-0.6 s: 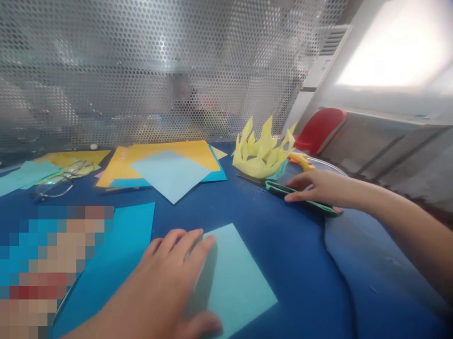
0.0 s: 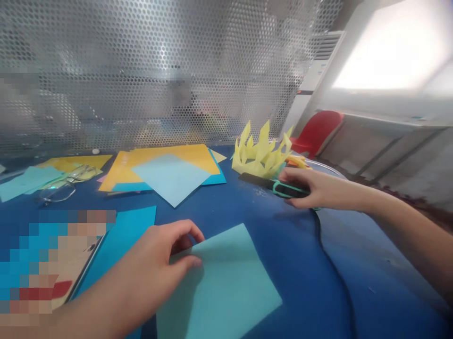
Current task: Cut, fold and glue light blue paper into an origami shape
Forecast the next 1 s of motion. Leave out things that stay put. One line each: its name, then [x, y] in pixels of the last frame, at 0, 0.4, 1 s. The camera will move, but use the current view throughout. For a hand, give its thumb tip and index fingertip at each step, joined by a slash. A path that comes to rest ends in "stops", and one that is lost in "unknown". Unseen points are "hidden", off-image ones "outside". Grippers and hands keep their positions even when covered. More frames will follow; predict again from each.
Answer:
left hand: [202, 254]/[201, 253] [216, 245]/[210, 238] [207, 256]/[211, 240]
right hand: [279, 197]/[280, 191] [276, 194]/[270, 187] unknown

